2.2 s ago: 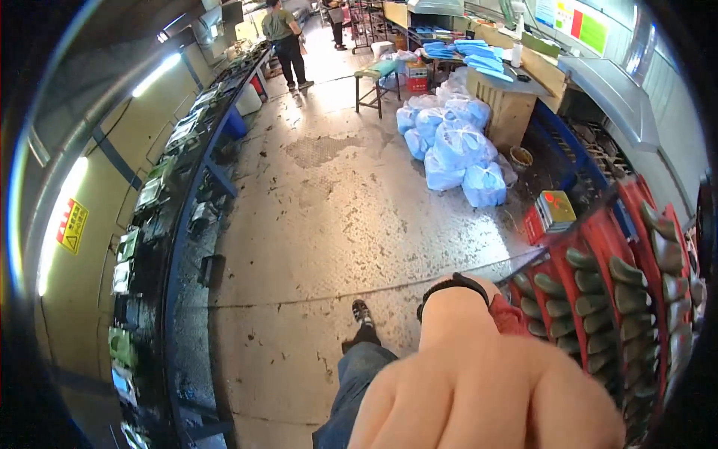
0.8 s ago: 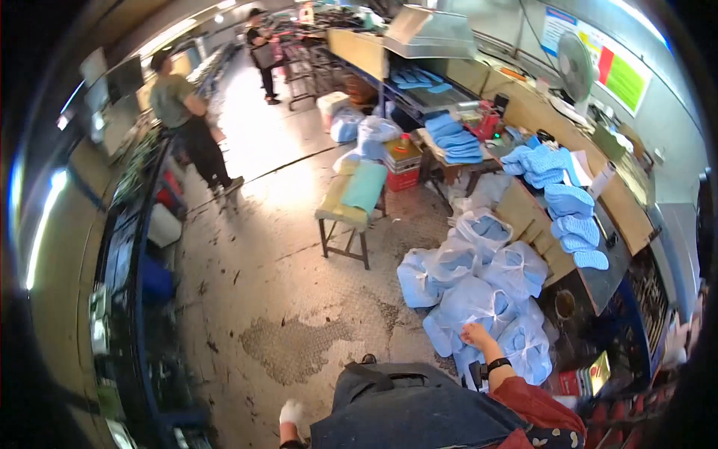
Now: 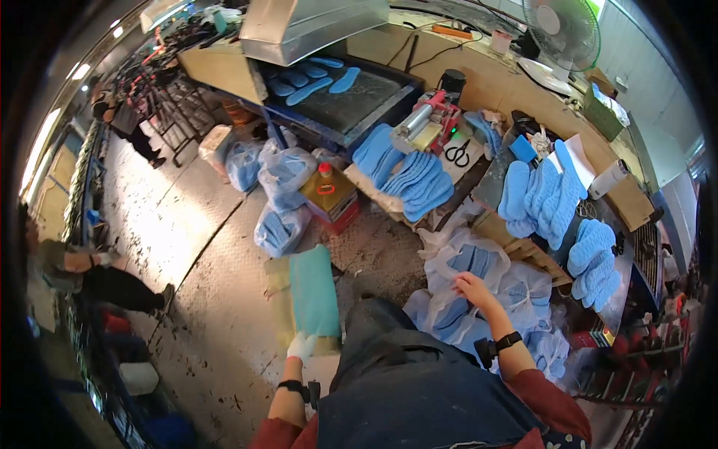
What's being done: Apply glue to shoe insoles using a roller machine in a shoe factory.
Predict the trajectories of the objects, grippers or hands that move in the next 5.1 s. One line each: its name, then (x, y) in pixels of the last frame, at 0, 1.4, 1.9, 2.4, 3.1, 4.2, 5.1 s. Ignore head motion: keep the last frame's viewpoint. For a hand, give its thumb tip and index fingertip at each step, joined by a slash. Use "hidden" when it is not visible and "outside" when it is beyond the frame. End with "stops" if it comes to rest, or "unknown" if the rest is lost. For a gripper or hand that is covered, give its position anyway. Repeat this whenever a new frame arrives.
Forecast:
stool with teal cushion: (305, 299) (312, 249) (274, 233) hidden hidden hidden hidden
left hand: (314, 336)/(308, 335) (329, 239)/(327, 244) (287, 232)/(286, 238) (290, 217)/(287, 219) (312, 239)/(317, 239) (321, 183)/(323, 186) (355, 132)/(351, 134)
right hand: (458, 280)/(454, 282) (444, 258)/(442, 263) (420, 268)/(418, 271) (414, 291)/(410, 296) (390, 370)/(389, 373) (402, 217)/(401, 216) (385, 223)/(379, 222)

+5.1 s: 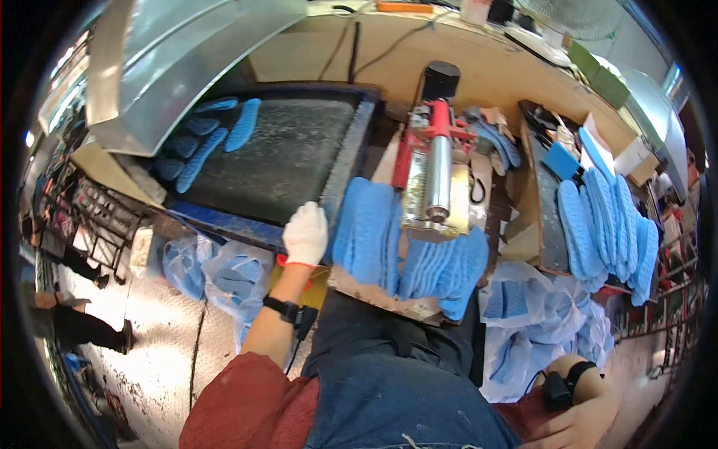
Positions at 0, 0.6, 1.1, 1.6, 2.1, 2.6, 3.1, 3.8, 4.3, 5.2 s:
blue foam insole: hidden hidden hidden hidden (421, 270) (471, 275) (465, 258) (484, 196) (439, 192) (225, 178)
left hand: (320, 210)/(313, 213) (309, 196)/(301, 182) (258, 142)/(245, 142) (288, 191)/(290, 185) (323, 210)/(325, 209) unknown
right hand: outside (544, 320)/(546, 317) (463, 317)/(456, 318) (443, 259)/(444, 259) (422, 245)/(422, 240) (483, 260)/(488, 242) (460, 260)/(456, 231) (501, 217)/(490, 190) (490, 256)/(482, 250) (426, 248)/(440, 240)

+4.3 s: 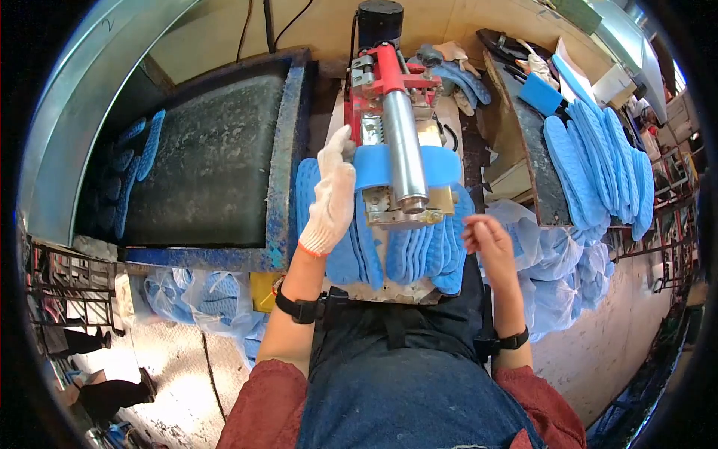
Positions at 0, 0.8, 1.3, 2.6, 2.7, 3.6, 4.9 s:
blue foam insole: (404, 167) (166, 210) (141, 213) stops
blue foam insole: hidden (400, 225) (460, 161) (192, 181) (165, 180) (153, 178) (153, 178)
blue foam insole: hidden hidden hidden (413, 221) (400, 219) (415, 152) (164, 145)
left hand: (346, 164)/(343, 131) (161, 197)/(150, 199) (199, 192)/(209, 157) (171, 180)/(179, 166) (179, 172)/(161, 163) (348, 141)/(336, 95) (169, 145)/(143, 141)
right hand: (480, 225)/(469, 219) (402, 221)/(415, 204) (485, 185)/(477, 158) (414, 219)/(424, 208) (419, 220)/(427, 210) (463, 174)/(459, 146) (369, 238)/(372, 210)

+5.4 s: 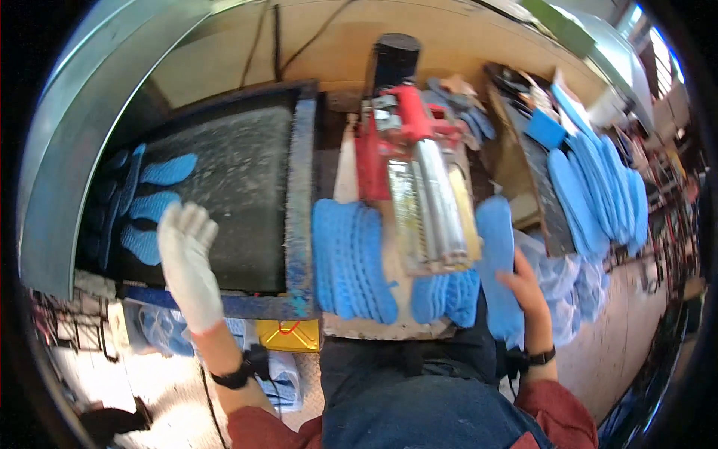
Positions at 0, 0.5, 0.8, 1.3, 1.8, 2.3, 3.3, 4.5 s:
blue foam insole: (499, 269) (452, 204) (385, 223) (243, 202) (164, 142) stops
blue foam insole: hidden hidden hidden (436, 261) (436, 271) (476, 192) (362, 300) (196, 247)
blue foam insole: hidden hidden hidden hidden hidden hidden (423, 248) (461, 200)
left hand: (170, 226)/(177, 200) (415, 183)/(402, 135) (353, 236)/(363, 209) (200, 171)/(227, 161) (151, 163)/(153, 153) (263, 278)/(289, 245) (312, 274)/(346, 261) (361, 179)/(371, 153)
right hand: (496, 278)/(496, 245) (491, 229)/(498, 207) (435, 267)/(435, 254) (436, 268)/(448, 244) (442, 269)/(445, 253) (504, 216)/(497, 189) (386, 265)/(395, 241) (508, 226)/(511, 212)

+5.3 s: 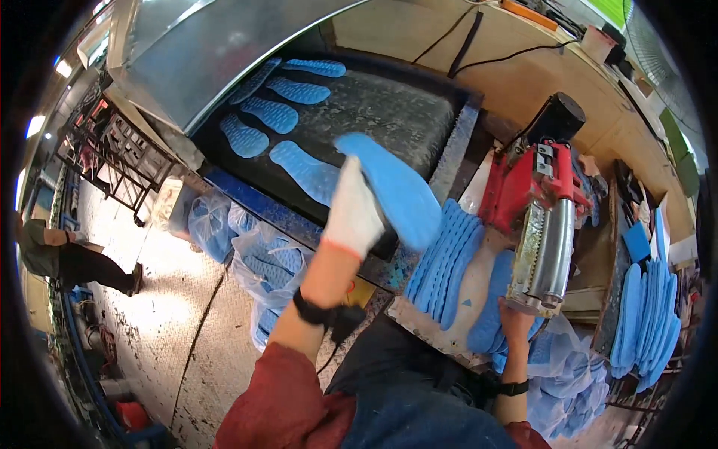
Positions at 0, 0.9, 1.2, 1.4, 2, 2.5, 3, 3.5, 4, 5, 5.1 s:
blue foam insole: (392, 189) (322, 137) stops
blue foam insole: (492, 303) (550, 245) (540, 244) (495, 239) (414, 162) (365, 113) stops
blue foam insole: hidden hidden hidden hidden (464, 283) (501, 334) (559, 245) (491, 251) (377, 85) stops
left hand: (363, 159)/(387, 159) (530, 224)/(528, 186) (522, 215)/(522, 186) (484, 236)/(490, 217) (404, 141)/(404, 135) (374, 85)/(362, 80) (570, 205)/(564, 170) (475, 248)/(488, 243) (358, 68)/(371, 72) (415, 224)/(411, 219) (416, 223)/(413, 216)
right hand: (503, 298)/(514, 285) (574, 281)/(583, 257) (575, 307)/(580, 296) (509, 302)/(505, 294) (463, 280)/(482, 267) (534, 306)/(541, 290) (573, 281)/(589, 259) (494, 309)/(502, 294) (486, 311)/(499, 294) unknown

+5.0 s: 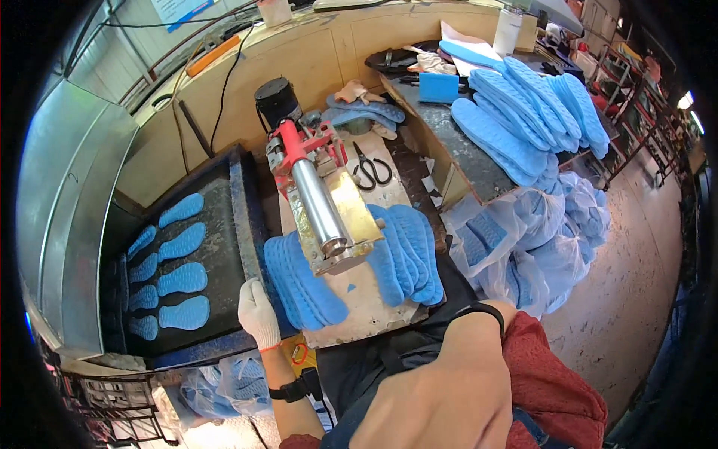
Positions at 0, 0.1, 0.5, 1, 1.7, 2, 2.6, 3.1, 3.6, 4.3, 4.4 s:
white thermos bottle: (507, 31) (507, 31) (507, 31) (507, 31) (507, 31) (507, 31) (507, 31) (508, 41) (513, 23) (481, 19) (484, 5)
left hand: (254, 281)/(255, 278) (252, 281)/(252, 277) (251, 284)/(254, 282) (253, 281)/(255, 278) (251, 283)/(254, 281) (252, 279)/(256, 279) (255, 282)/(252, 285) (155, 257)/(171, 268) outside/(322, 9) (589, 77)/(592, 59) (549, 74)/(569, 63)
right hand: outside outside (626, 404)/(594, 403) unknown

